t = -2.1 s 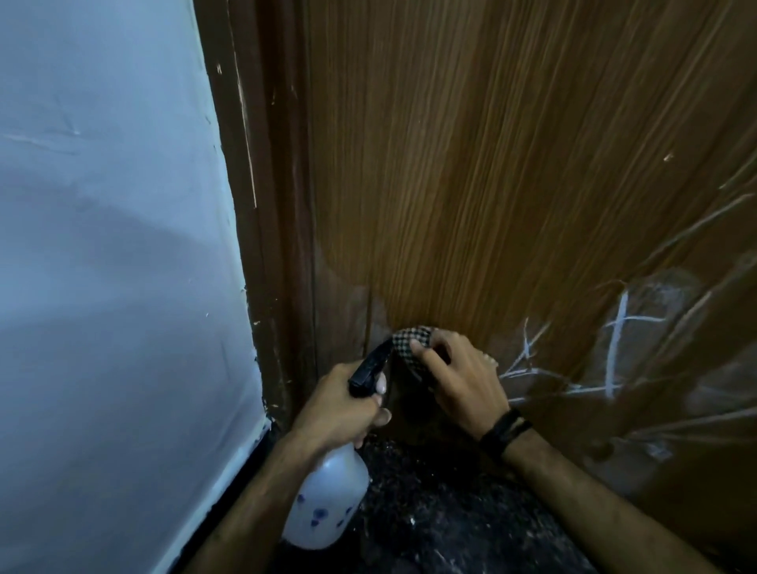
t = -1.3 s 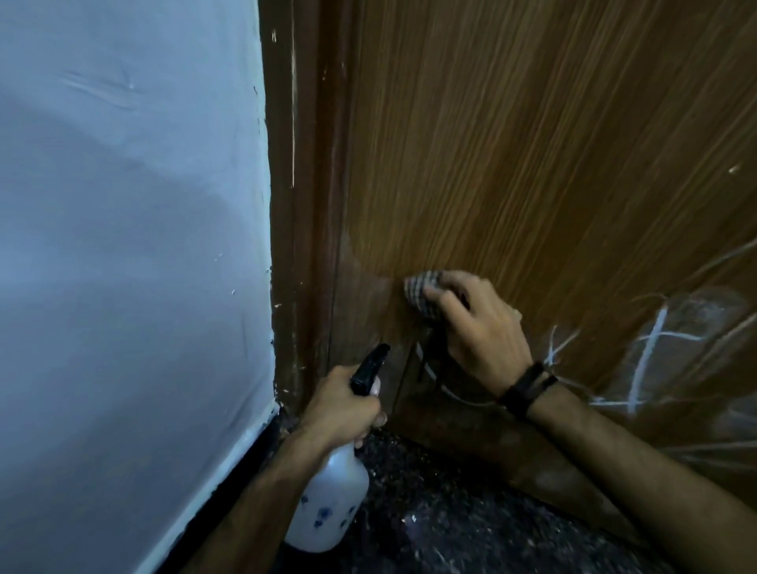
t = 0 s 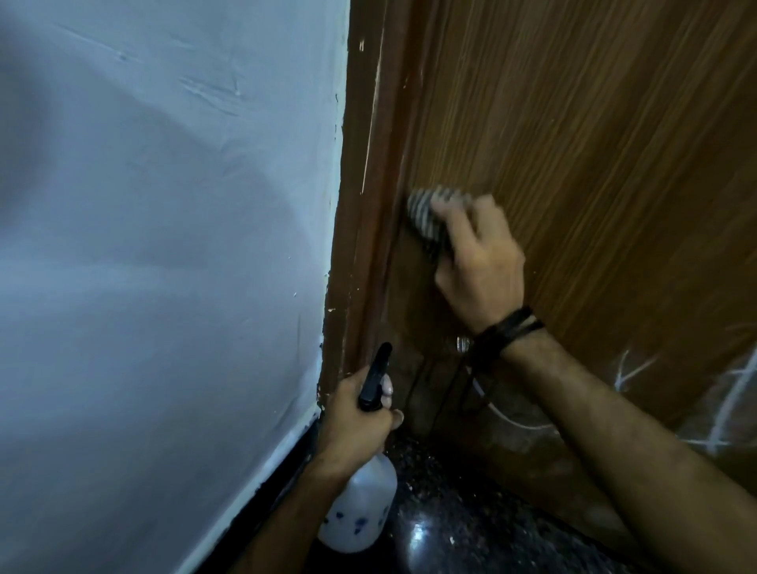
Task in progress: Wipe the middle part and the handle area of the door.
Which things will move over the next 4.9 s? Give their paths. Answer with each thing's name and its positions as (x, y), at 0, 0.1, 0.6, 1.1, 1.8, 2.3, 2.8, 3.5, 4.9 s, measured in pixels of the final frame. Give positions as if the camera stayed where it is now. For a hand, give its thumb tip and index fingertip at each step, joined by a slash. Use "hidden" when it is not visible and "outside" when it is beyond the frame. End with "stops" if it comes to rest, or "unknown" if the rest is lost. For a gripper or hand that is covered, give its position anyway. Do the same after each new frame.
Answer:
white spray bottle with black nozzle: (362, 479) (359, 479) (347, 509) (373, 522) (374, 523) (343, 545) (350, 556) (360, 556) (357, 571)
black and white checkered cloth: (431, 213) (430, 186) (440, 335) (520, 399) (485, 366) (463, 366) (429, 383) (396, 336) (437, 411)
left hand: (389, 417)/(390, 397) (385, 413)/(384, 394) (383, 446)/(384, 428) (416, 468)/(423, 455) (417, 473)/(414, 457) (379, 495)/(383, 478) (375, 486)/(367, 478) (380, 475)/(391, 466) (382, 488)/(388, 478)
right hand: (449, 244)/(444, 208) (457, 214)/(448, 174) (459, 358)/(450, 332) (525, 418)/(543, 391) (490, 390)/(495, 363) (469, 396)/(476, 367) (441, 408)/(442, 385) (407, 356)/(406, 334) (442, 436)/(450, 409)

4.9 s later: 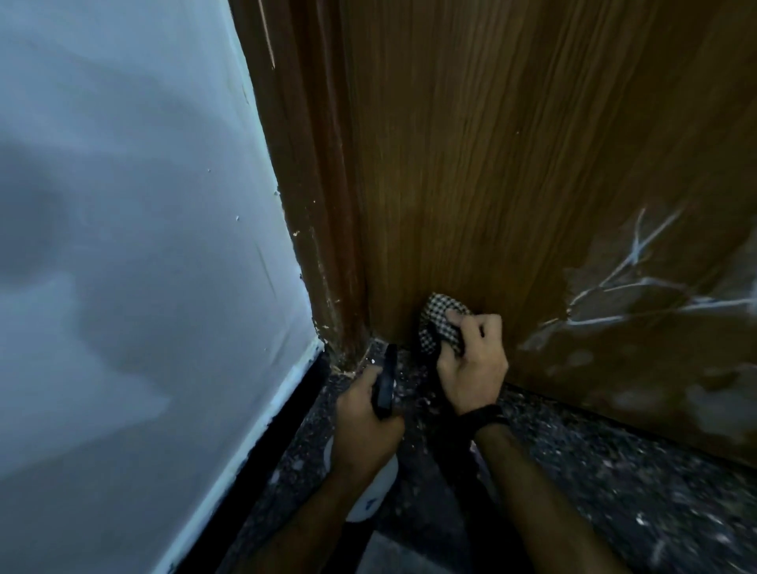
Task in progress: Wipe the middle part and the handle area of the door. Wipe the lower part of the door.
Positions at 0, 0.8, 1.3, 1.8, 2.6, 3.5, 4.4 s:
white spray bottle with black nozzle: (375, 479) (489, 455) (490, 441) (490, 447) (517, 413) (504, 413) (563, 516)
black and white checkered cloth: (441, 323) (675, 337) (616, 319) (530, 353) (611, 330) (598, 309) (682, 401)
left hand: (390, 404)/(395, 394) (537, 398)/(544, 388) (529, 389)/(538, 376) (531, 396)/(541, 379) (565, 358)/(587, 349) (564, 356)/(584, 337) (620, 464)/(652, 465)
right hand: (451, 346)/(454, 319) (684, 343)/(725, 342) (631, 340)/(654, 320) (525, 378)/(531, 351) (607, 347)/(646, 330) (595, 340)/(619, 299) (685, 413)/(723, 422)

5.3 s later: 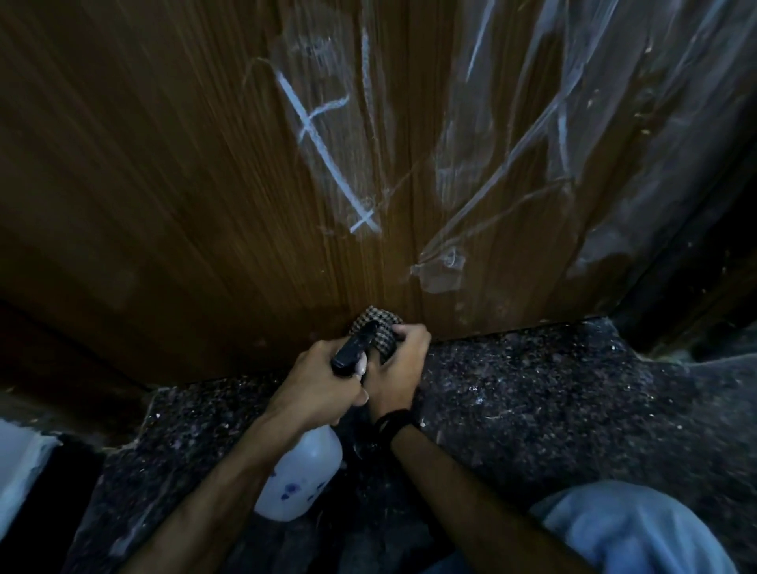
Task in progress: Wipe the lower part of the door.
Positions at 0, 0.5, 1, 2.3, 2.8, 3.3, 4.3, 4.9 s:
white spray bottle with black nozzle: (307, 449) (324, 441) (322, 439) (309, 434) (291, 382) (266, 384) (230, 315) (215, 213)
black and white checkered cloth: (377, 328) (429, 310) (479, 258) (408, 281) (372, 180) (376, 183) (294, 6) outside
left hand: (356, 389)/(361, 377) (374, 384)/(381, 369) (374, 381)/(378, 366) (349, 366)/(352, 355) (341, 310)/(340, 289) (315, 313)/(311, 288) (283, 209)/(279, 165) (269, 72)/outside
right hand: (377, 351)/(392, 332) (430, 308)/(450, 317) (480, 255)/(511, 255) (411, 285)/(433, 287) (397, 191)/(400, 184) (398, 199)/(405, 181) (337, 48)/outside outside

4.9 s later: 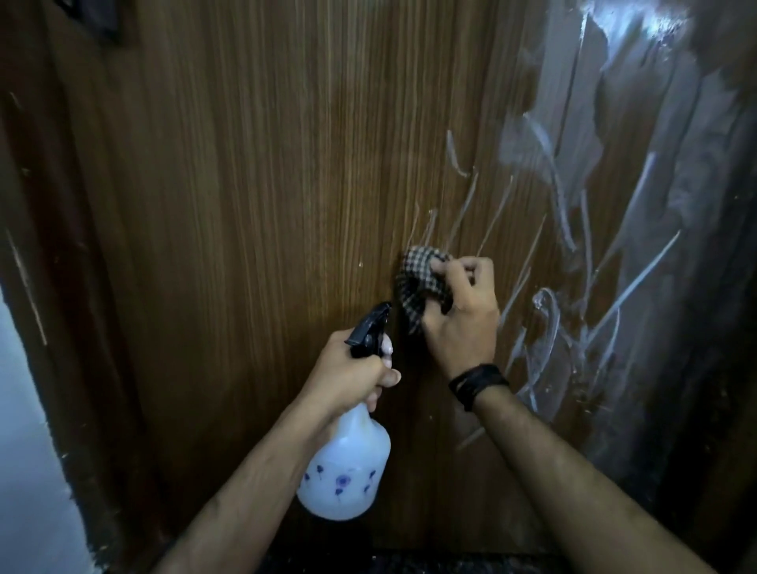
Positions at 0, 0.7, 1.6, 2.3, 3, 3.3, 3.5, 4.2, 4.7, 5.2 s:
white spray bottle with black nozzle: (351, 433) (385, 523) (395, 536) (399, 527) (408, 481) (402, 453) (391, 421) (412, 442) (410, 418) (392, 410)
black and white checkered cloth: (422, 282) (462, 427) (482, 436) (493, 406) (487, 367) (515, 352) (522, 322) (527, 280) (496, 257) (451, 313)
left hand: (388, 374)/(393, 354) (426, 463)/(433, 443) (434, 491)/(446, 473) (440, 485)/(450, 467) (449, 432)/(460, 413) (459, 416)/(474, 397) (453, 389)/(465, 370) (454, 393)/(460, 380) (449, 367)/(455, 348) (429, 346)/(436, 330)
right hand: (437, 297)/(438, 274) (473, 443)/(482, 427) (485, 442)/(501, 434) (497, 412)/(514, 403) (498, 387)/(507, 360) (522, 364)/(538, 341) (530, 337)/(546, 312) (539, 294)/(550, 273) (514, 267)/(518, 245) (462, 334)/(461, 311)

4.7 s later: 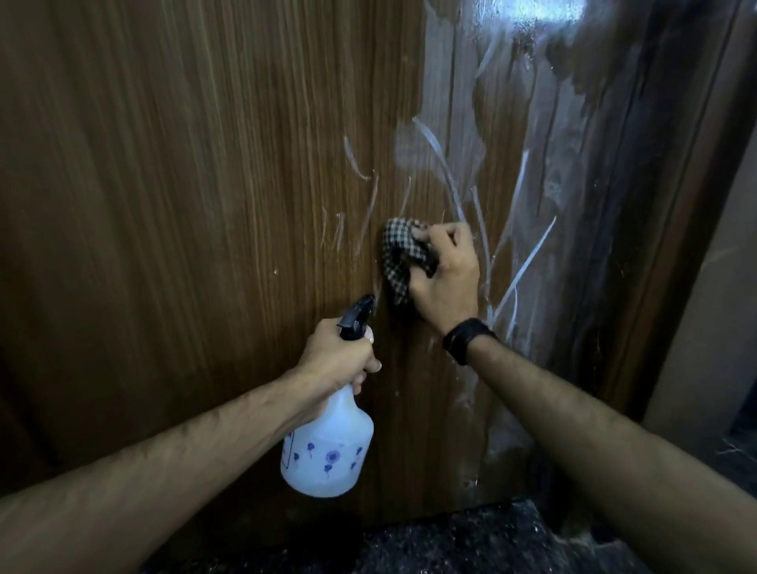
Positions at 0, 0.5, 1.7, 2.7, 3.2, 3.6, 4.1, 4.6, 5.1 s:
white spray bottle with black nozzle: (336, 414) (318, 410) (216, 301) (224, 256) (347, 266) (359, 253) (356, 236) (352, 235) (362, 262)
black and white checkered cloth: (405, 253) (370, 309) (377, 143) (311, 268) (510, 174) (479, 137) (446, 158) (430, 81) (551, 132)
left hand: (370, 361)/(373, 343) (350, 344)/(353, 329) (283, 270)/(281, 246) (287, 210)/(287, 185) (396, 223)/(400, 200) (403, 205)/(405, 182) (397, 184)/(399, 158) (394, 185)/(394, 159) (418, 225)/(425, 203)
right hand: (421, 261)/(422, 241) (382, 328)/(378, 306) (391, 148)/(393, 120) (332, 287)/(315, 259) (522, 178)/(527, 155) (497, 138)/(499, 107) (461, 159)/(459, 138) (445, 83)/(445, 55) (562, 136)/(575, 116)

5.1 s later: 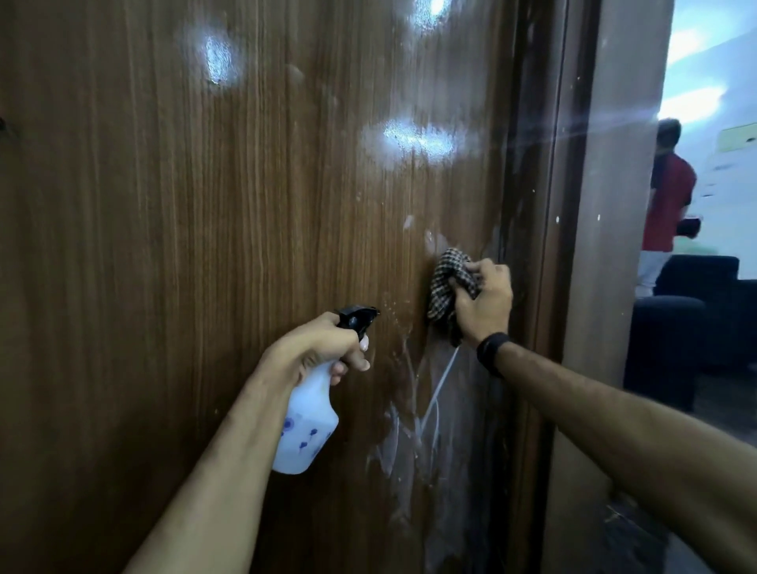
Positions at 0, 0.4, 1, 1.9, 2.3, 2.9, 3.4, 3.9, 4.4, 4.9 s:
white spray bottle with black nozzle: (310, 402) (334, 409) (325, 408) (291, 441) (295, 459) (297, 470) (305, 471) (319, 515) (286, 527) (309, 537)
black and white checkered cloth: (451, 284) (447, 290) (429, 305) (451, 369) (434, 374) (407, 425) (379, 478) (431, 478) (385, 496) (410, 515)
left hand: (359, 365)/(364, 348) (375, 375)/(378, 359) (369, 374)/(372, 357) (342, 423)/(348, 409) (345, 445)/(353, 429) (350, 454)/(361, 437) (358, 456)/(368, 439) (370, 500)/(380, 482) (338, 513)/(349, 491) (359, 523)/(369, 502)
right hand: (458, 287)/(465, 275) (451, 287)/(458, 275) (435, 306)/(441, 294) (459, 370)/(467, 360) (440, 373)/(447, 361) (416, 426)/(421, 411) (393, 489)/(392, 468) (441, 480)/(451, 469) (394, 499)/(402, 486) (418, 516)/(426, 509)

